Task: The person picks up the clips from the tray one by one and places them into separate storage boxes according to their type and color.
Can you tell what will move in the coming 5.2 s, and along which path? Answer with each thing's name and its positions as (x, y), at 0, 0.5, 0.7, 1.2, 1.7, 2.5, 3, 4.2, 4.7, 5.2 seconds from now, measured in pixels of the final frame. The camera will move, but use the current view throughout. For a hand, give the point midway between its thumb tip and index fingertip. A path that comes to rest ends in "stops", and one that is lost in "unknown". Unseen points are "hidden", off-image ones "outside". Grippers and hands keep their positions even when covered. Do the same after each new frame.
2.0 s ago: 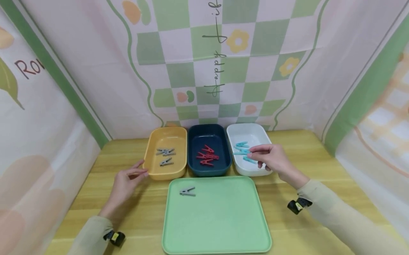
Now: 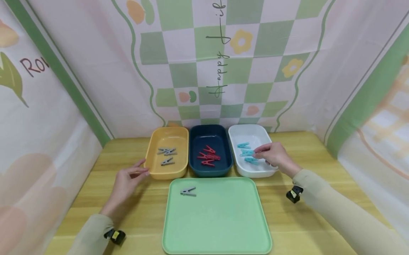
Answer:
right hand: (263, 154) (263, 152) (263, 154) (255, 166) (243, 179) (226, 189) (217, 191) (203, 190) stops

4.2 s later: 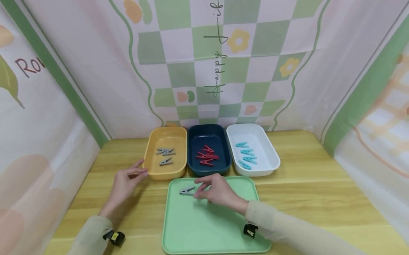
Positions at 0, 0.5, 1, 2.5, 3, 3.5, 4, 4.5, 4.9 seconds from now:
gray clothespin: (187, 191) (187, 191) (187, 192) (189, 191) (187, 186) (182, 173) (174, 163) (167, 155) (160, 154)
right hand: (203, 189) (202, 191) (202, 192) (204, 191) (202, 186) (198, 174) (189, 162) (178, 155) (173, 154)

